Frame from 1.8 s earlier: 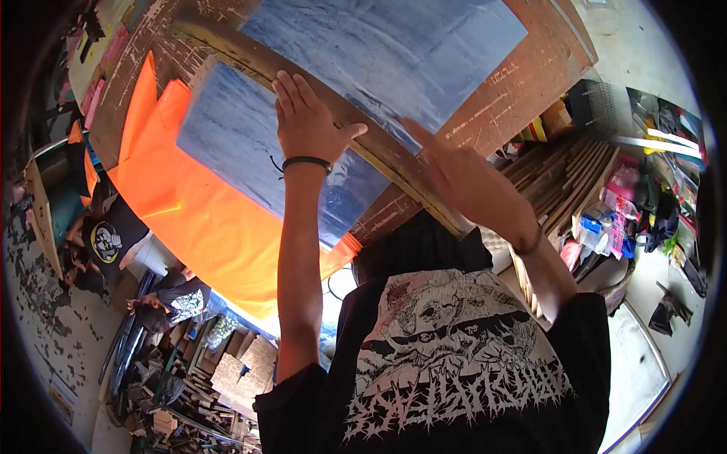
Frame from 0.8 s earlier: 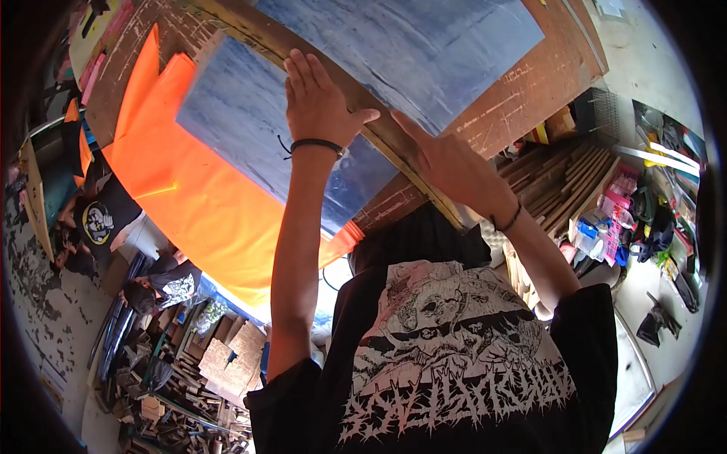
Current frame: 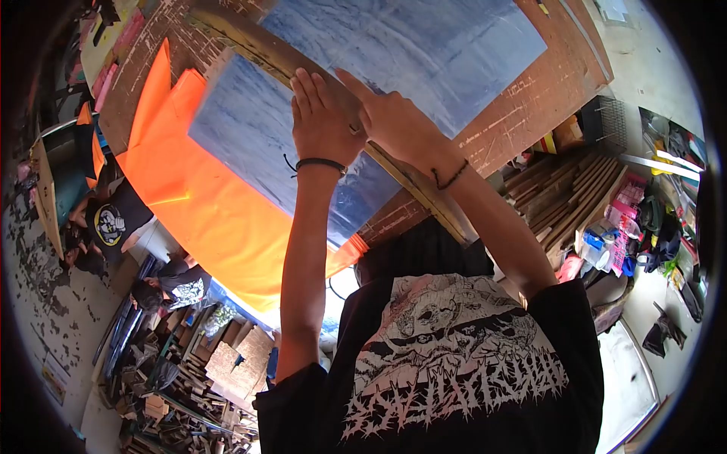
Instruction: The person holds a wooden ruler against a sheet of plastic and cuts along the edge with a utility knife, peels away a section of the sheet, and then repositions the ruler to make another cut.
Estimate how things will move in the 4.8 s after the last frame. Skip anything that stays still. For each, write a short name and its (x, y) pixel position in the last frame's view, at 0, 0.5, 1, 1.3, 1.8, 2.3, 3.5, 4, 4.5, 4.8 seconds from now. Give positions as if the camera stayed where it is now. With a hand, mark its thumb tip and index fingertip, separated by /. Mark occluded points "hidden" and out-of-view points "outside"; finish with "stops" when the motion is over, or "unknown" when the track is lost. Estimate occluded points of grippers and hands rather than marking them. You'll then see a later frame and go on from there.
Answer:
long wooden ruler: (346, 106) (344, 103) (352, 108) (356, 112) (344, 101) (355, 114) (344, 102) (354, 114) (357, 115) (346, 105)
red utility knife: hidden hidden hidden (444, 156) hidden hidden hidden (384, 119) (446, 179) (344, 80)
right hand: (362, 116)/(347, 73) (368, 123)/(348, 79) (450, 200)/(436, 156) (459, 185)/(450, 137) (355, 111)/(336, 69) (426, 171)/(409, 129) (358, 105)/(341, 67) (407, 154)/(388, 113) (465, 204)/(450, 166) (367, 120)/(353, 77)

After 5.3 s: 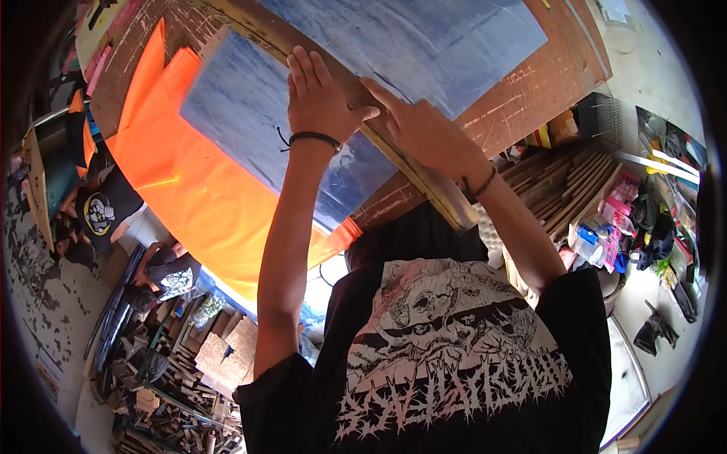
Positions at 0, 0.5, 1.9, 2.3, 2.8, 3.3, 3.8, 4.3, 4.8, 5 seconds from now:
red utility knife: (396, 107) (442, 160) hidden hidden hidden hidden (444, 162) hidden hidden hidden
right hand: (388, 120)/(371, 75) (465, 195)/(453, 150) (433, 158)/(416, 114) (453, 193)/(441, 150) (360, 81)/(344, 40) (399, 127)/(377, 82) (467, 186)/(450, 145) (352, 79)/(332, 41) (432, 162)/(413, 117) (461, 201)/(450, 161)

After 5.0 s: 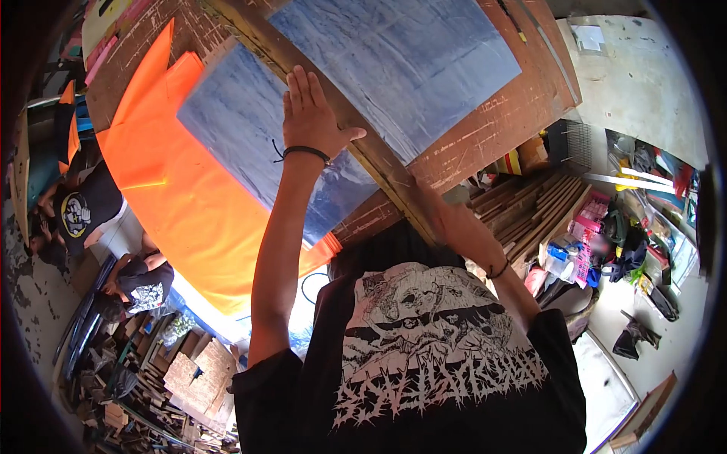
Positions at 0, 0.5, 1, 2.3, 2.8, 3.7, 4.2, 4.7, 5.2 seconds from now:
right hand: (437, 216)/(427, 179) (349, 102)/(336, 62) (400, 165)/(384, 122) (407, 175)/(392, 135) (373, 106)/(360, 67) (435, 163)/(423, 121) (347, 106)/(334, 69) (433, 175)/(419, 135) (342, 106)/(331, 66)

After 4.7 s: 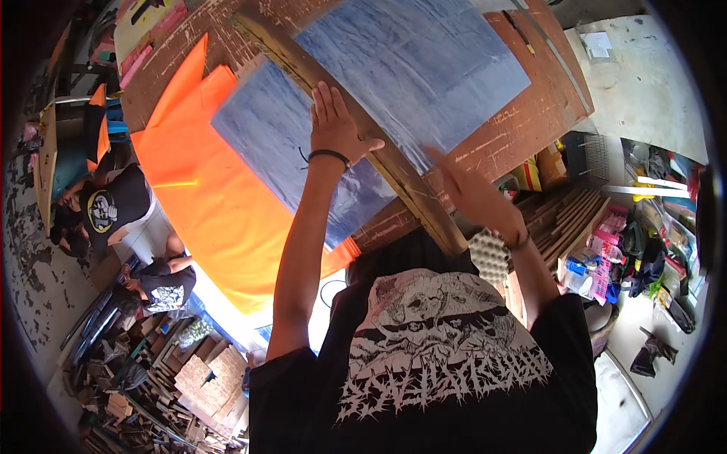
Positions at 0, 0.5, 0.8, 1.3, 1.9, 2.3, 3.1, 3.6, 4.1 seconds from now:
long wooden ruler: hidden hidden (360, 122) (362, 123) (360, 122) (361, 124) (338, 99) (391, 69) (451, 32)
red utility knife: hidden hidden hidden (399, 113) hidden hidden (422, 202) (486, 157) (525, 115)
right hand: (444, 180)/(430, 143) (361, 119)/(351, 82) (415, 172)/(400, 135) (414, 145)/(404, 107) (376, 130)/(362, 95) (439, 209)/(429, 168) (412, 217)/(435, 169) (475, 173)/(491, 124) (510, 129)/(523, 98)

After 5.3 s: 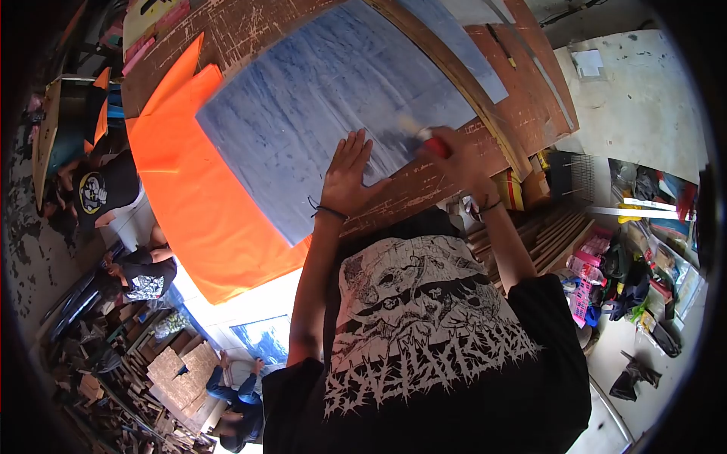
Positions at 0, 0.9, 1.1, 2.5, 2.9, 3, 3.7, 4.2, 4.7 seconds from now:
long wooden ruler: (459, 74) (459, 74) (459, 74) (462, 80) (438, 51) (437, 47) (326, 142) (338, 137) (343, 137)
red utility knife: (432, 143) (395, 158) (394, 158) (490, 125) (492, 131) (492, 132) (397, 242) stops
left hand: (387, 180)/(368, 139) (379, 184)/(372, 163) (378, 186)/(376, 174) (379, 192)/(380, 181) (348, 133)/(332, 110) (340, 120)/(321, 96) (322, 117)/(285, 89) unknown
right hand: (420, 155)/(428, 133) (391, 176)/(392, 149) (390, 174)/(391, 148) (477, 128)/(493, 117) (483, 136)/(495, 123) (485, 140)/(495, 125) (393, 246)/(406, 235) stops

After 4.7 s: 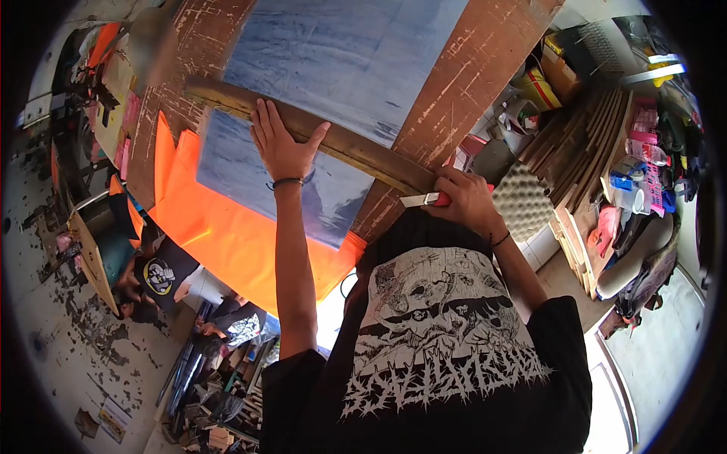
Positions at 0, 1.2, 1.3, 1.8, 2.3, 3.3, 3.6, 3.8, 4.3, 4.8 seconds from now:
long wooden ruler: (318, 132) (309, 129) (308, 128) (314, 125) (328, 134) (328, 134) (332, 138) stops
red utility knife: (435, 200) (434, 197) (434, 197) (434, 196) (448, 174) hidden hidden hidden hidden hidden

